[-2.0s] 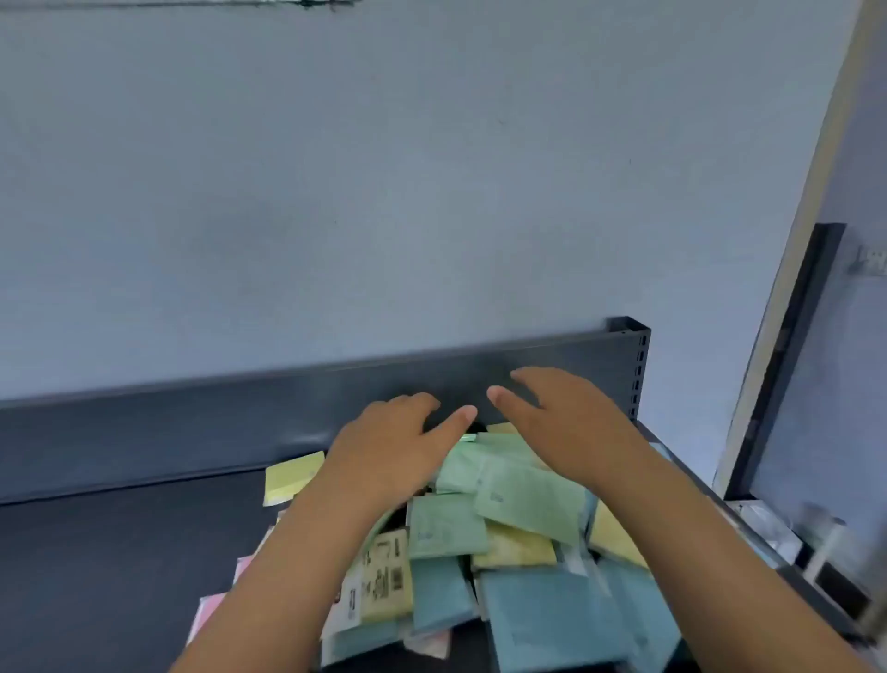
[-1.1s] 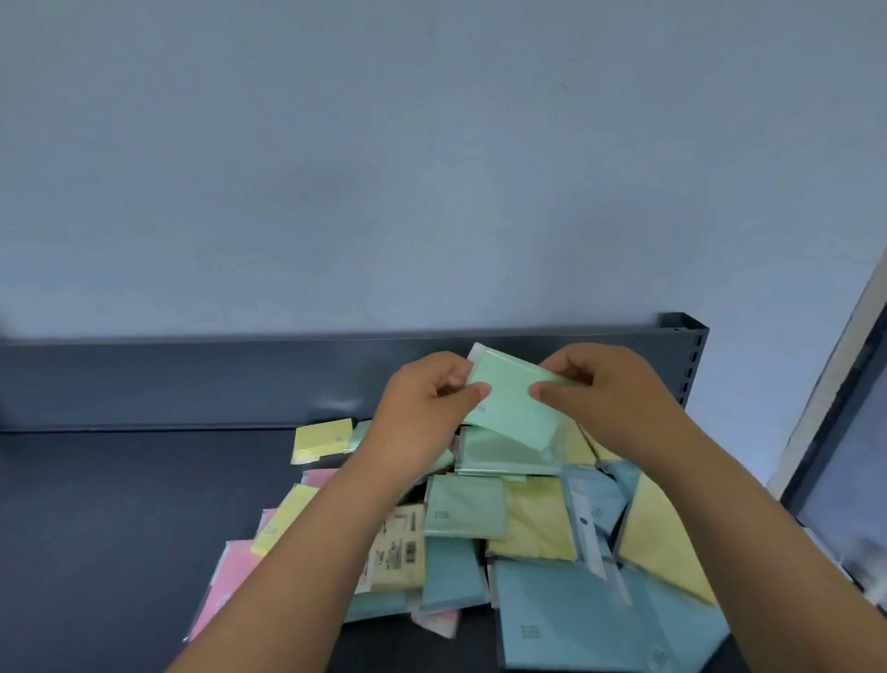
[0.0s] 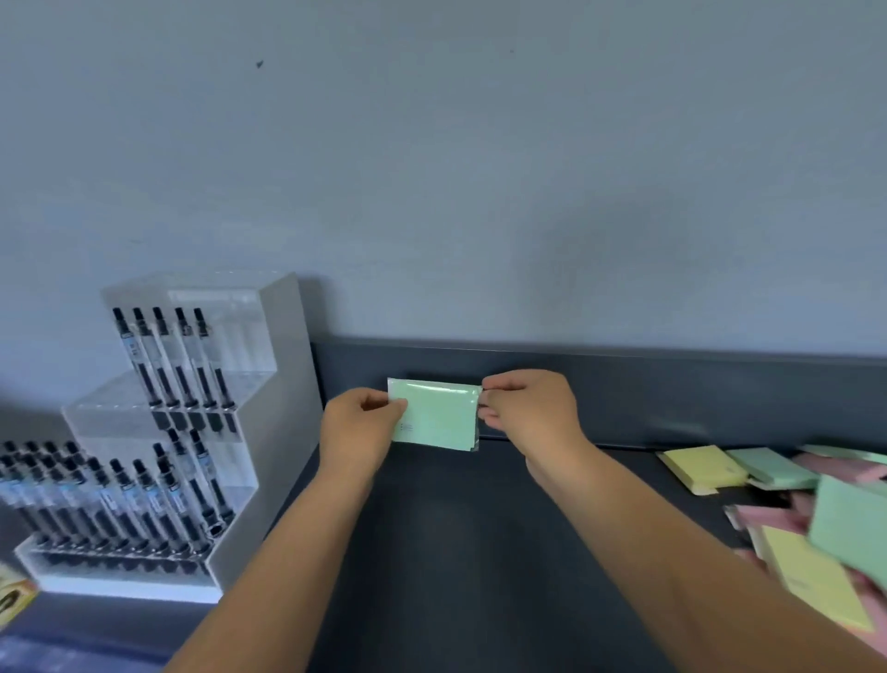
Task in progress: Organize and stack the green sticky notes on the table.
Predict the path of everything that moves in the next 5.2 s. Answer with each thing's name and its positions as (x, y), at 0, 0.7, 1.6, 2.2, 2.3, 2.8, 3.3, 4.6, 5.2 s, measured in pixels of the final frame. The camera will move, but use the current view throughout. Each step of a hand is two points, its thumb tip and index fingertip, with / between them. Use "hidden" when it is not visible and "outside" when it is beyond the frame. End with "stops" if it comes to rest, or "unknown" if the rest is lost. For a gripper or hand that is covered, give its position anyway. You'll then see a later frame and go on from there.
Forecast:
green rectangular sticky note pack: (434, 415) (436, 418) (461, 398) (430, 410) stops
green rectangular sticky note pack: (845, 454) (845, 454) (845, 454) outside outside outside outside (439, 412) (431, 424)
left hand: (400, 402)/(401, 408) (400, 405)/(404, 409) (482, 381)/(461, 388) (863, 459)/(799, 464) outside/(866, 480) outside/(886, 466) outside (395, 402)/(400, 395) (388, 419)/(400, 404)
right hand: (493, 406)/(481, 400) (481, 418)/(476, 417) (507, 383)/(527, 375) outside outside outside outside (491, 419)/(478, 421) (475, 430)/(462, 416)

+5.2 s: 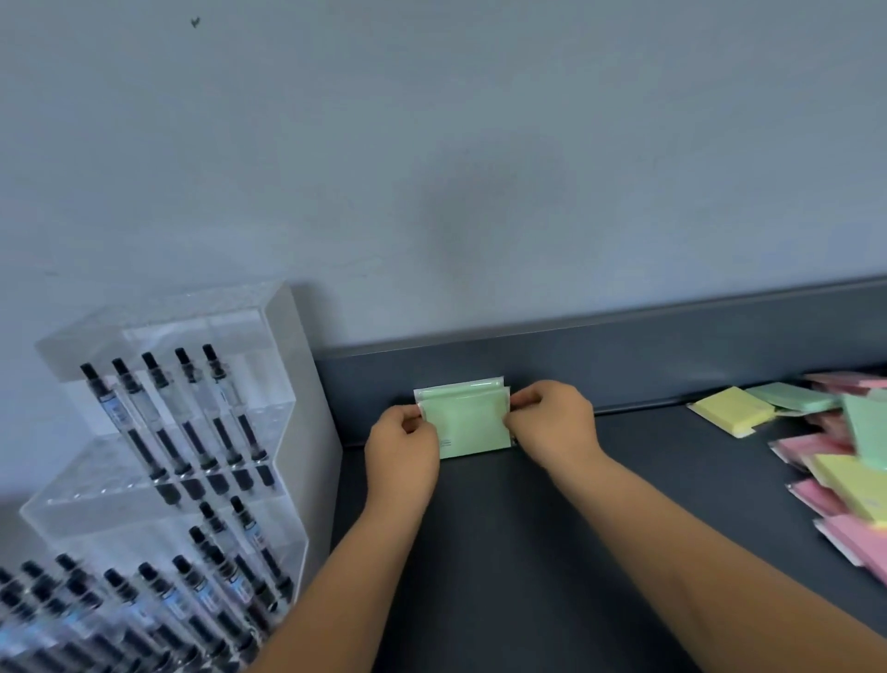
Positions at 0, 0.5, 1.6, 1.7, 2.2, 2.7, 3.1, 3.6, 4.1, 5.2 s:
green rectangular sticky note pack: outside outside outside outside outside outside outside outside outside (478, 430)
left hand: (427, 427)/(436, 408) (468, 408)/(450, 383) outside outside outside outside outside outside (860, 353)/(862, 343) (461, 442)/(458, 432)
right hand: (523, 420)/(506, 408) (546, 377)/(562, 399) outside outside outside outside outside outside outside (547, 434)/(536, 427)

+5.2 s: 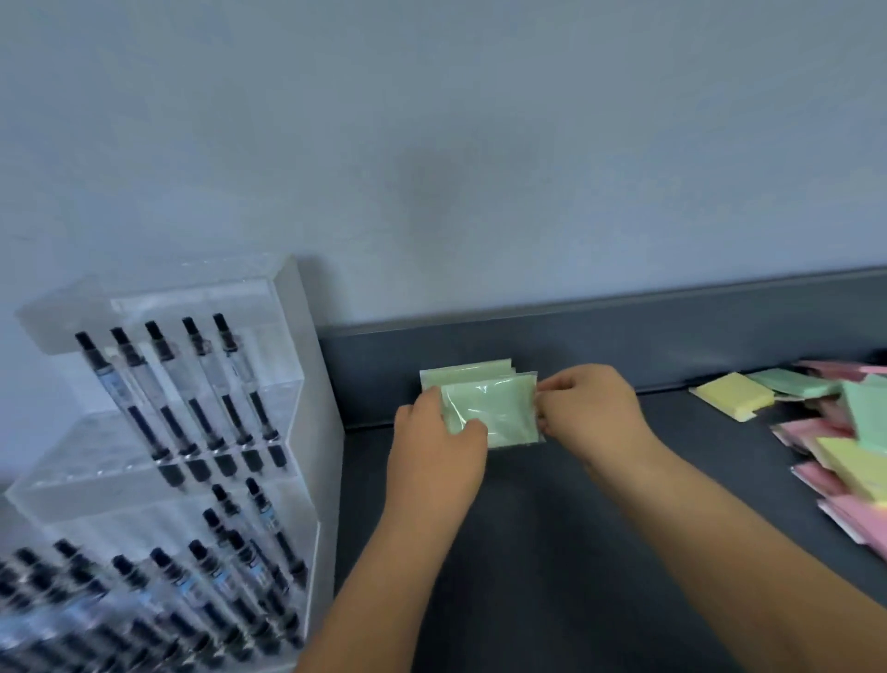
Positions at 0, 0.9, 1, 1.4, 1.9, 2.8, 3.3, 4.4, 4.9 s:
green rectangular sticky note pack: (491, 412) (477, 412) (476, 412) (466, 398) (462, 413) stops
green rectangular sticky note pack: (870, 413) (870, 413) (870, 413) (870, 413) (870, 413) outside outside outside outside
left hand: (471, 424)/(469, 414) (464, 420)/(450, 400) (469, 410)/(449, 397) (537, 419)/(498, 400) (803, 428)/(711, 414) outside outside outside outside
right hand: (558, 417)/(545, 410) (526, 391)/(530, 377) (522, 383)/(536, 366) (566, 424)/(588, 373) outside outside outside outside outside

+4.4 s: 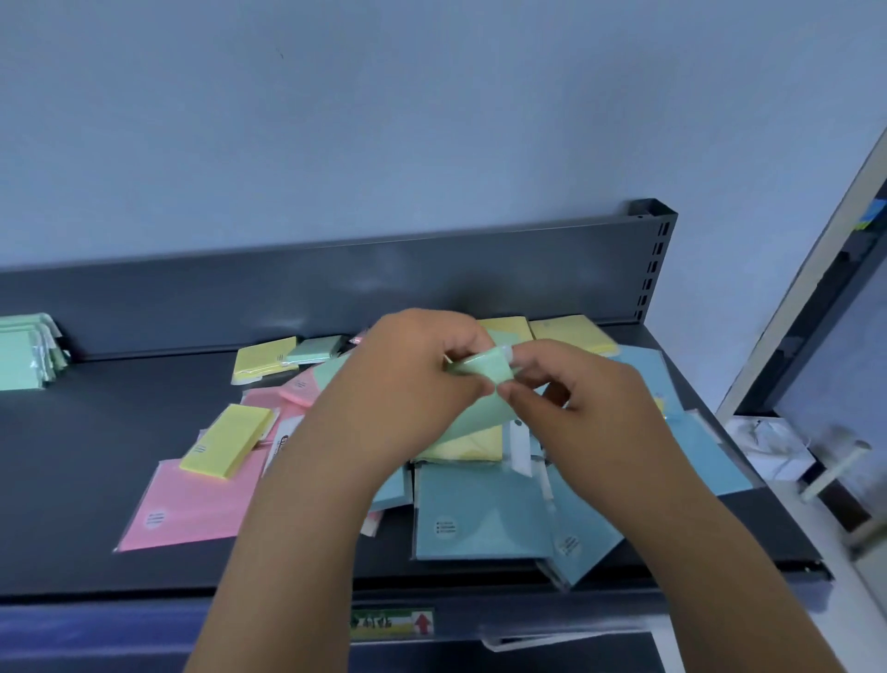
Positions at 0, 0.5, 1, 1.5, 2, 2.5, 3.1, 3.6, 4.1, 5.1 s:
green rectangular sticky note pack: (478, 395) (435, 348) (144, 414) (90, 356) outside outside outside outside outside (13, 372)
left hand: (491, 380)/(493, 373) (372, 330)/(370, 330) (45, 396)/(34, 399) (1, 332)/outside outside outside outside outside outside outside
right hand: (506, 382)/(494, 372) (491, 347)/(482, 340) (173, 407)/(144, 410) (91, 344)/(73, 354) outside outside outside outside outside outside/(32, 322)

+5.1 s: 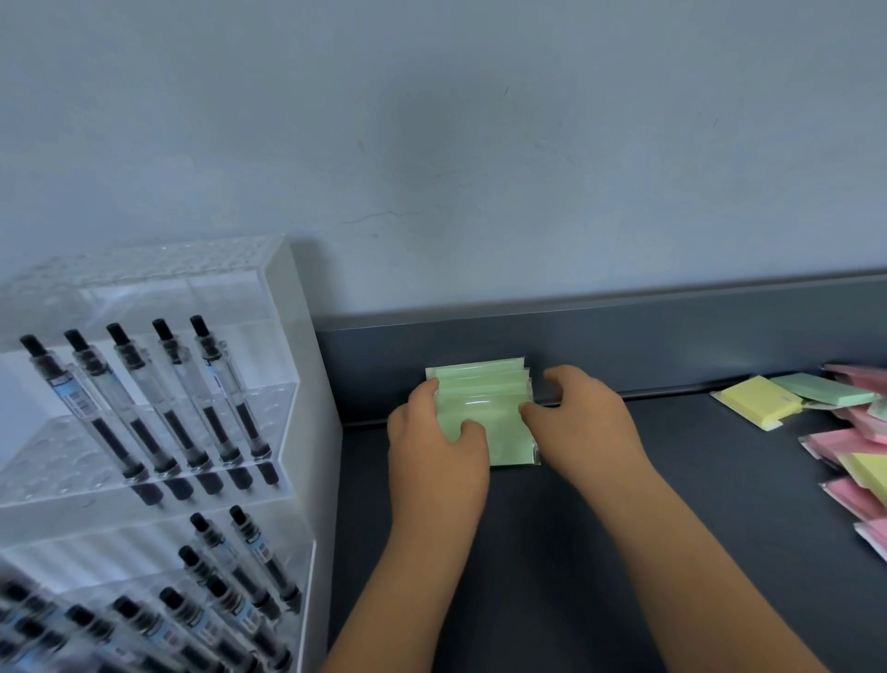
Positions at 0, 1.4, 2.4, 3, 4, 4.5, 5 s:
green rectangular sticky note pack: (485, 427) (452, 426) (452, 426) (452, 426) (452, 426) (452, 426) hidden
green square sticky note pack: hidden outside outside outside outside (662, 438) (489, 440)
left hand: (463, 427)/(443, 376) outside/(813, 470) outside outside outside (625, 415)/(618, 407) (473, 438)/(461, 411)
right hand: (532, 402)/(545, 370) outside outside outside outside (700, 447)/(756, 470) (499, 449)/(520, 472)

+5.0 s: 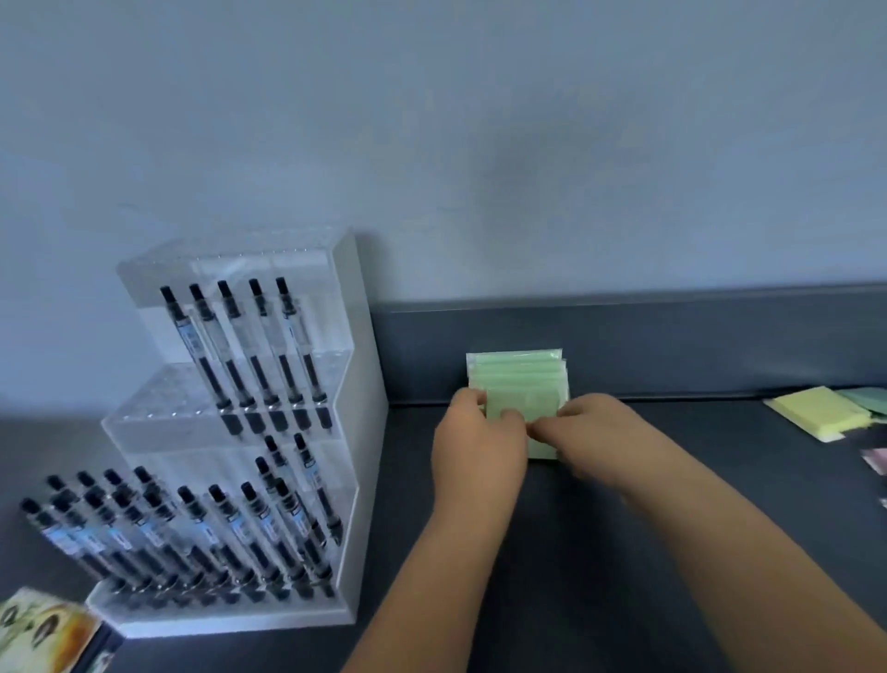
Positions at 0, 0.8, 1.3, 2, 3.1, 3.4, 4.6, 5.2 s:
green square sticky note pack: outside outside outside outside outside outside outside (609, 410)
left hand: (504, 414)/(496, 391) (537, 417)/(502, 407) (730, 417)/(634, 377) outside outside outside outside (607, 409)/(595, 373)
right hand: (529, 427)/(548, 450) (566, 408)/(581, 420) (754, 410)/(760, 371) outside outside outside outside (659, 416)/(646, 425)

